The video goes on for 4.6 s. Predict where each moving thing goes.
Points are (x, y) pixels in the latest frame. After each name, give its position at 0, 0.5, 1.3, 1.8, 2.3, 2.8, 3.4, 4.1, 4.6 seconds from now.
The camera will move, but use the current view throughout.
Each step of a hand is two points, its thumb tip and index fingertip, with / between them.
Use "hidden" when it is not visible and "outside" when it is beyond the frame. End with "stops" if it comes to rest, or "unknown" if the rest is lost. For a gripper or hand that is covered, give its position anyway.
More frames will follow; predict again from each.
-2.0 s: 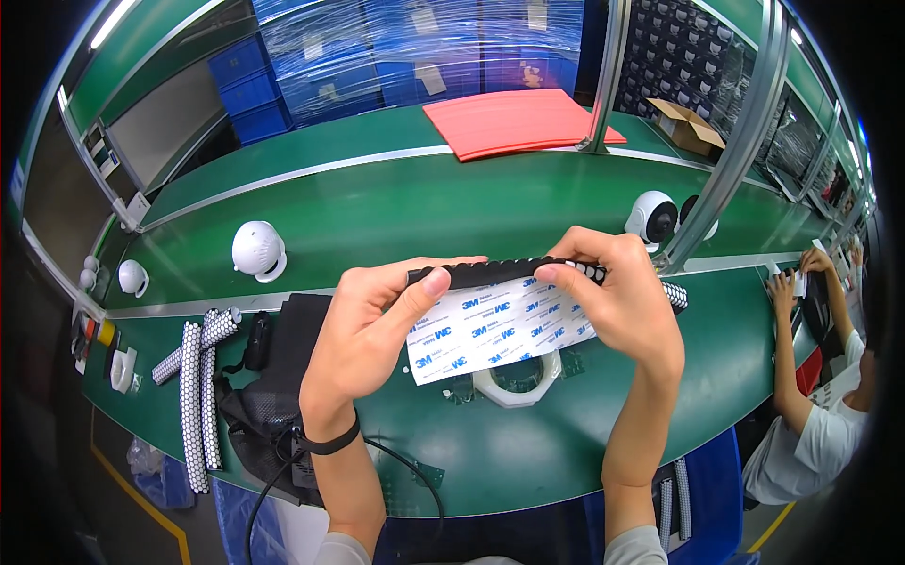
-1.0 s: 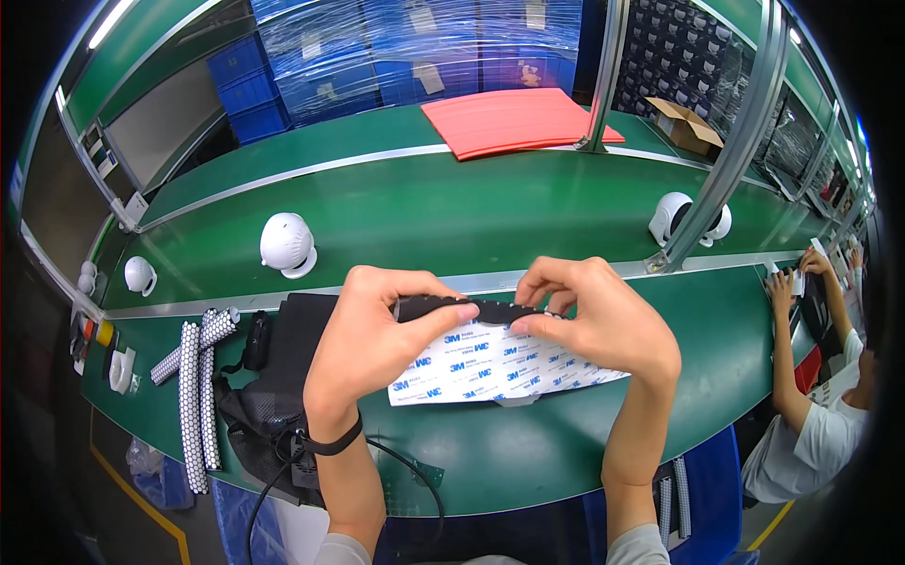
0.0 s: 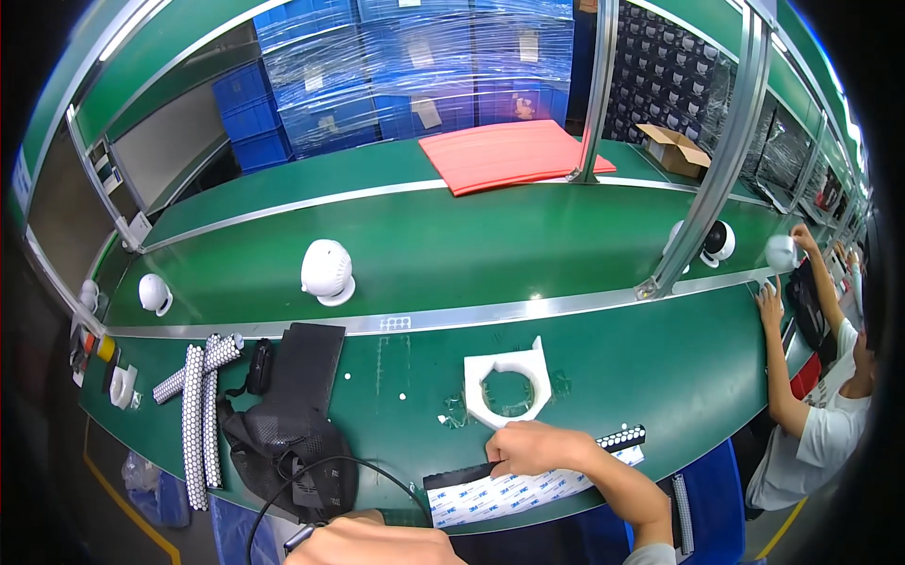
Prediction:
white dome camera: (327, 271) (327, 271) (327, 271) (327, 271) (406, 261) (485, 339) (497, 413) (516, 408) (508, 405)
left hand: outside outside outside outside (266, 330)/(275, 337) (503, 363)/(479, 260) (517, 387)/(500, 363) (541, 391)/(525, 364) (527, 386)/(499, 358)
right hand: (494, 476)/(501, 463) (497, 474)/(503, 461) (499, 459)/(506, 440) (417, 355)/(411, 321) (418, 281)/(424, 226) (553, 289)/(509, 277) (518, 366)/(537, 355) (514, 459)/(512, 450) (520, 458)/(515, 447)

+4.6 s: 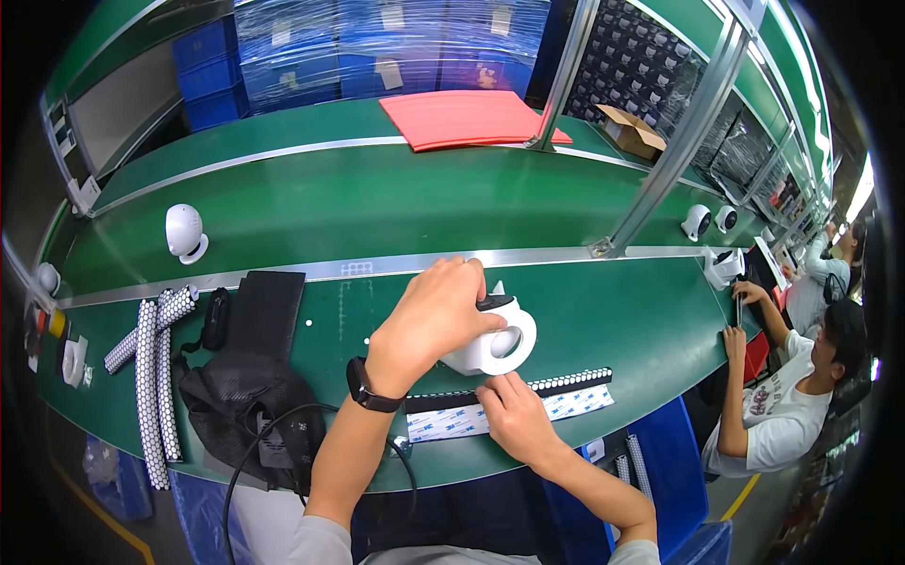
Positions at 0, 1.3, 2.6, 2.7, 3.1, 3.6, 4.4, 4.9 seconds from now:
small black round pad: hidden hidden hidden hidden (499, 400) (490, 332) stops
left hand: (499, 323)/(470, 295) (499, 328)/(467, 302) (467, 404)/(464, 388) (466, 405)/(463, 390) (468, 406)/(465, 390) (487, 345)/(476, 317) (486, 346)/(475, 322) (478, 366)/(469, 332)
right hand: (489, 404)/(483, 392) (491, 400)/(493, 395) (486, 398)/(489, 390) (486, 401)/(490, 395) (502, 402)/(509, 400) (497, 332)/(508, 327) (495, 332)/(507, 327) (505, 336)/(524, 326)

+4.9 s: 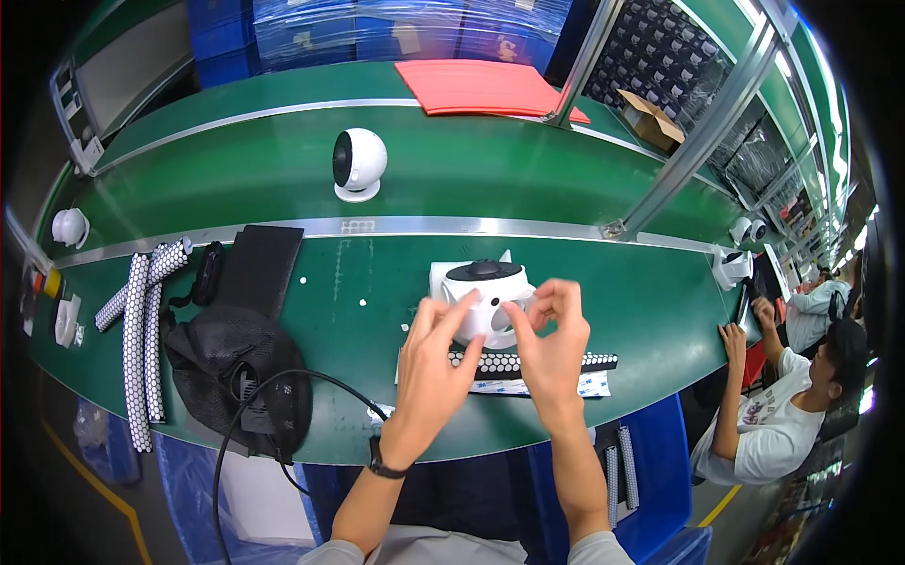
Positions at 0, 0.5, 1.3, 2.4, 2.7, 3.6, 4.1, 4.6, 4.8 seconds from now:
sheet of adhesive pads with 3M backing: (506, 373) (508, 371) (524, 368) (552, 366) (559, 360) (526, 347) (545, 354) (543, 351) (537, 348)
left hand: (480, 336)/(473, 299) (465, 368)/(462, 345) (483, 383)/(479, 372) (499, 392)/(498, 382) (497, 391)/(495, 385) (497, 389)/(495, 382) stops
right hand: (511, 307)/(532, 298) (481, 372)/(486, 363) (495, 384)/(501, 377) (507, 387)/(513, 386) (508, 388)/(516, 379) (504, 384)/(508, 374) (511, 383)/(518, 377) (506, 382)/(513, 378) (503, 385)/(509, 379)

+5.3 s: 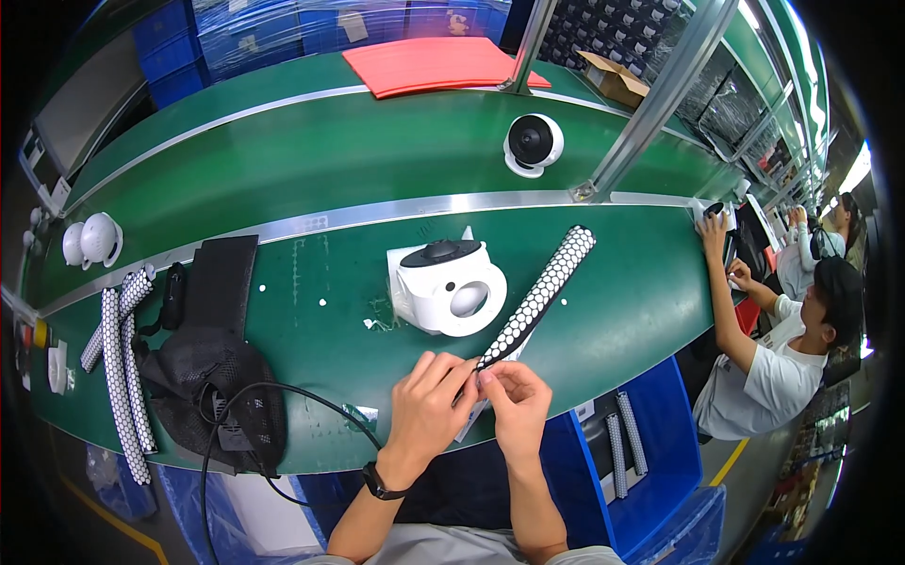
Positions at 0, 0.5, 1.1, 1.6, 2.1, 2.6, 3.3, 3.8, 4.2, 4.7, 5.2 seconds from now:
sheet of adhesive pads with 3M backing: (519, 332) (489, 337) (479, 346) (479, 346) (479, 346) (479, 346) (505, 358) (521, 394) (512, 390) (502, 389) (488, 370)
small black round pad: hidden (508, 335) (491, 278) (487, 272) (488, 272) (486, 276) stops
left hand: (471, 375)/(472, 364) (450, 368)/(445, 353) (462, 295)/(450, 260) (460, 290)/(457, 256) (460, 289)/(451, 262) (460, 300)/(448, 263) (455, 397)/(445, 381) (463, 405)/(450, 393) (456, 397)/(447, 388) (446, 389)/(438, 381) (445, 352)/(427, 340)
right hand: (479, 373)/(480, 369) (512, 336)/(514, 337) (495, 280)/(496, 278) (490, 278)/(494, 274) (490, 279)/(498, 279) (479, 279)/(480, 278) (475, 391)/(476, 368) (481, 393)/(484, 380) (480, 396)/(472, 380) (471, 393)/(459, 377) (463, 336)/(467, 326)

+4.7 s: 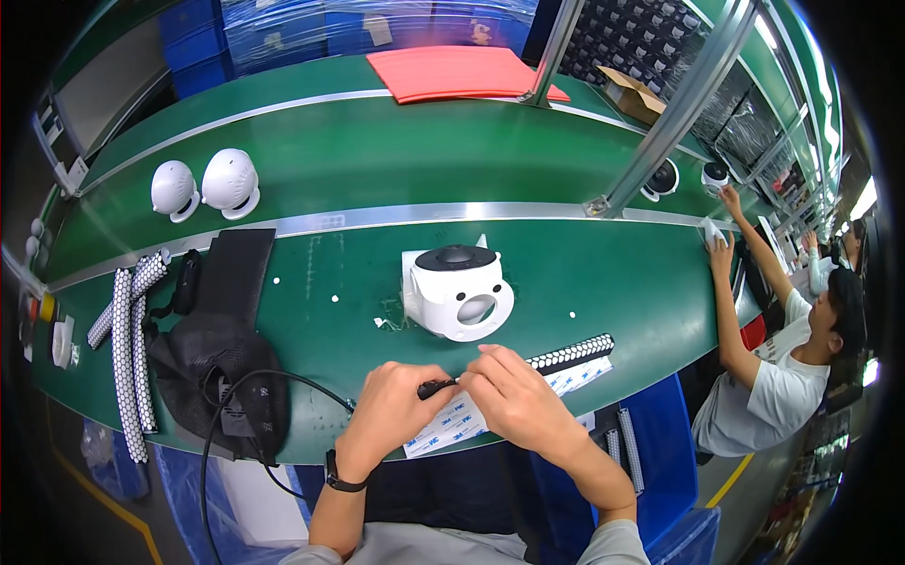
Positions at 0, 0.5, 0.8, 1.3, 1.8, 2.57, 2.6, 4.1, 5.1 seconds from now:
sheet of adhesive pads with 3M backing: (506, 393) (494, 373) stops
white dome camera: (462, 291) (462, 291) (462, 291) (462, 291) (462, 291) (456, 292) (456, 292) (452, 296) (320, 305)
small black round pad: hidden (467, 338) (460, 337) (457, 334) (455, 332) (483, 328) (483, 328) hidden hidden
left hand: (451, 390)/(444, 382) (453, 353)/(436, 341) (449, 345)/(441, 342) (449, 345)/(440, 342) (447, 345)/(439, 340) (447, 331)/(429, 341) (447, 331)/(429, 341) (438, 329)/(427, 341) (391, 344)/(378, 318)
right hand: (475, 395)/(465, 378) (472, 338)/(476, 329) (466, 339)/(479, 315) (461, 337)/(485, 313) (454, 337)/(484, 309) (488, 332)/(492, 326) (487, 332)/(491, 326) (476, 325)/(464, 322) (422, 350)/(415, 229)

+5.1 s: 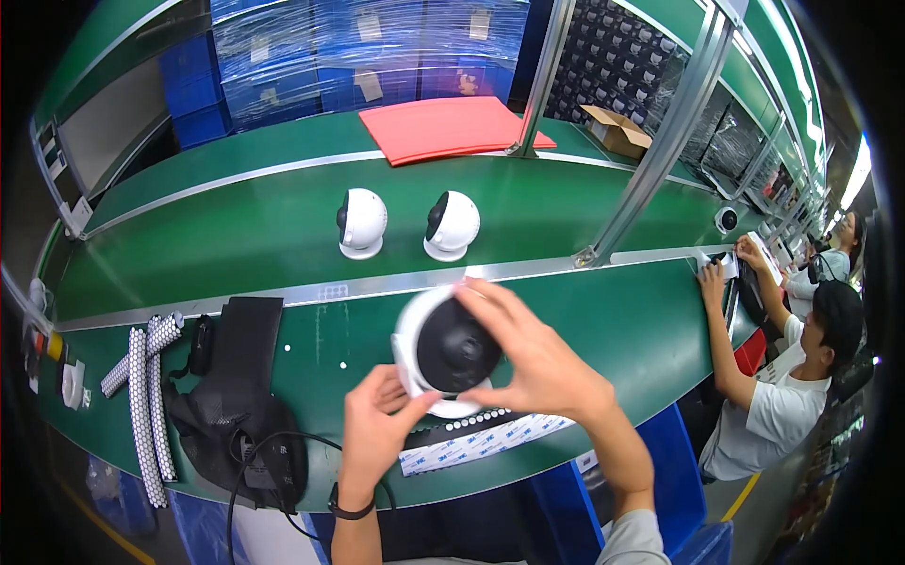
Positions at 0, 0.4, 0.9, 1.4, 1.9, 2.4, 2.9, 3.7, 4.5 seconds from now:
sheet of adhesive pads with 3M backing: (495, 431) (495, 431) (495, 431) (495, 431) (495, 431) (495, 431) (494, 428) (485, 426) (473, 400)
white dome camera: (448, 346) (496, 230) (515, 216) (507, 214) stops
white dome camera: (451, 226) (451, 226) (451, 226) (481, 229) (465, 273) (446, 346) stops
left hand: (434, 394)/(417, 371) (417, 384)/(391, 344) (418, 393)/(398, 358) (422, 391)/(402, 356) (435, 381)/(387, 321) (437, 373)/(416, 323) (435, 444)/(427, 425) (433, 428)/(422, 421) (434, 380)/(408, 349)
right hand: (467, 395)/(458, 284) (519, 261)/(535, 197) (529, 239)/(528, 191) (493, 248)/(486, 194) (490, 281)/(500, 220) (475, 310)/(473, 278) (442, 434)/(437, 423) (456, 423)/(448, 420) (466, 326)/(469, 316)

